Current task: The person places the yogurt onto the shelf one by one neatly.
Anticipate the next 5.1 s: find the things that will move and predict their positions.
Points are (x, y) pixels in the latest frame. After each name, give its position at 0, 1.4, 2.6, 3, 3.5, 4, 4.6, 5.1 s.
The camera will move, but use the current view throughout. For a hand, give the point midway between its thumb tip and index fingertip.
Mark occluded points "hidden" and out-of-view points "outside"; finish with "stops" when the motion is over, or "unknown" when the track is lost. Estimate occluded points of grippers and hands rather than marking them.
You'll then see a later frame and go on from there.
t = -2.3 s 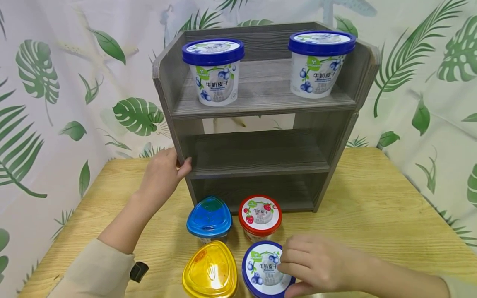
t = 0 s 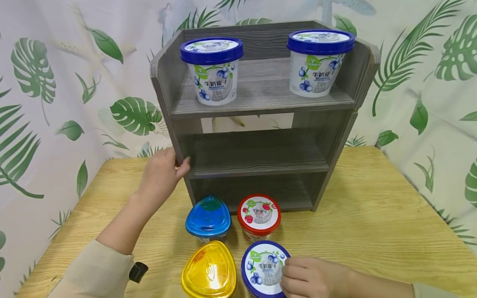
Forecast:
blueberry yogurt cup with a dark blue lid: (266, 270) (265, 267) (263, 229) (265, 221) (261, 208) (257, 196) (254, 187) (247, 174)
right hand: (289, 281) (288, 280) (285, 245) (286, 234) (282, 223) (278, 211) (273, 202) (265, 189)

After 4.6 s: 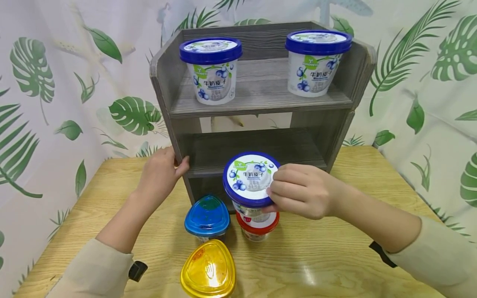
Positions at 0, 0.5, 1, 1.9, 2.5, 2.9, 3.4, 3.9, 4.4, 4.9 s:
blueberry yogurt cup with a dark blue lid: (253, 185) (246, 173) (238, 168) (228, 161) (222, 158) (218, 156) (217, 151) (215, 150) (213, 147) (214, 144)
right hand: (271, 200) (263, 188) (255, 182) (244, 172) (238, 167) (234, 163) (231, 156) (230, 157) (230, 153) (229, 149)

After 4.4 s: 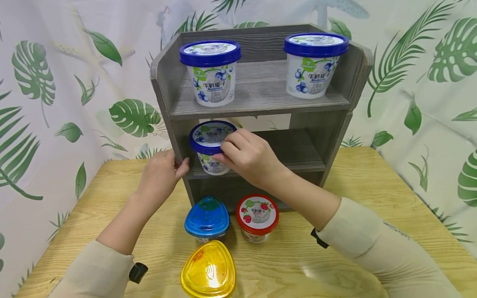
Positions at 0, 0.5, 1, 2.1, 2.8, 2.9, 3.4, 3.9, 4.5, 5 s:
right hand: (229, 154) (228, 150) (231, 153) (236, 178) (244, 197) (245, 199) (250, 210) (256, 220) (264, 226) (266, 225)

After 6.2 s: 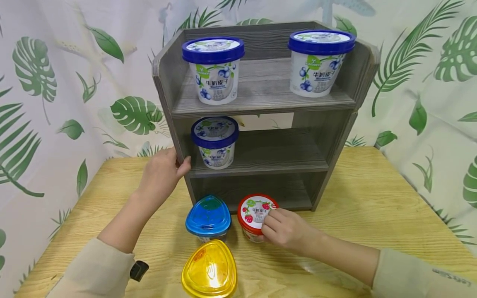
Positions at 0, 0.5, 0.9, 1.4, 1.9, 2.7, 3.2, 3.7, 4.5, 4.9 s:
strawberry yogurt cup with a red lid: (259, 218) (258, 220) (259, 221) (259, 219) (261, 215) (264, 207) (267, 199) (270, 191) (271, 178) (275, 171)
right hand: (268, 224) (271, 228) (272, 228) (274, 227) (275, 224) (278, 218) (281, 212) (285, 204) (288, 192) (291, 185)

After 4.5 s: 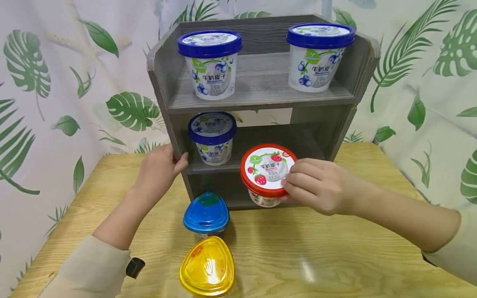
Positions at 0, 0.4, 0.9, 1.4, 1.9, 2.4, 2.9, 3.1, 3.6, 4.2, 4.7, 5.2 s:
strawberry yogurt cup with a red lid: (268, 175) (273, 169) (280, 164) (286, 162) (291, 157) (297, 153) (300, 151) (301, 148) (302, 143) (302, 137) (300, 134) (299, 134)
right hand: (286, 189) (289, 182) (296, 178) (302, 176) (305, 167) (311, 160) (313, 156) (314, 154) (313, 149) (313, 143) (312, 139) (312, 137)

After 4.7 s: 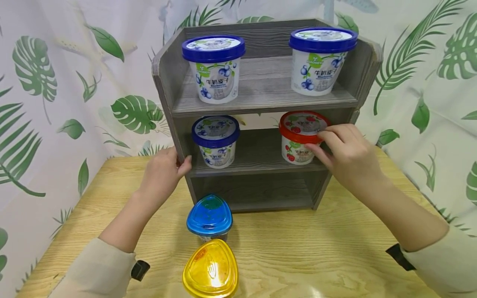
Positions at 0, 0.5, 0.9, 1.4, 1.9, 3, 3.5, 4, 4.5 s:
right hand: (315, 142) (314, 140) (315, 145) (310, 154) (303, 165) (284, 188) (271, 198) (259, 206) (247, 213)

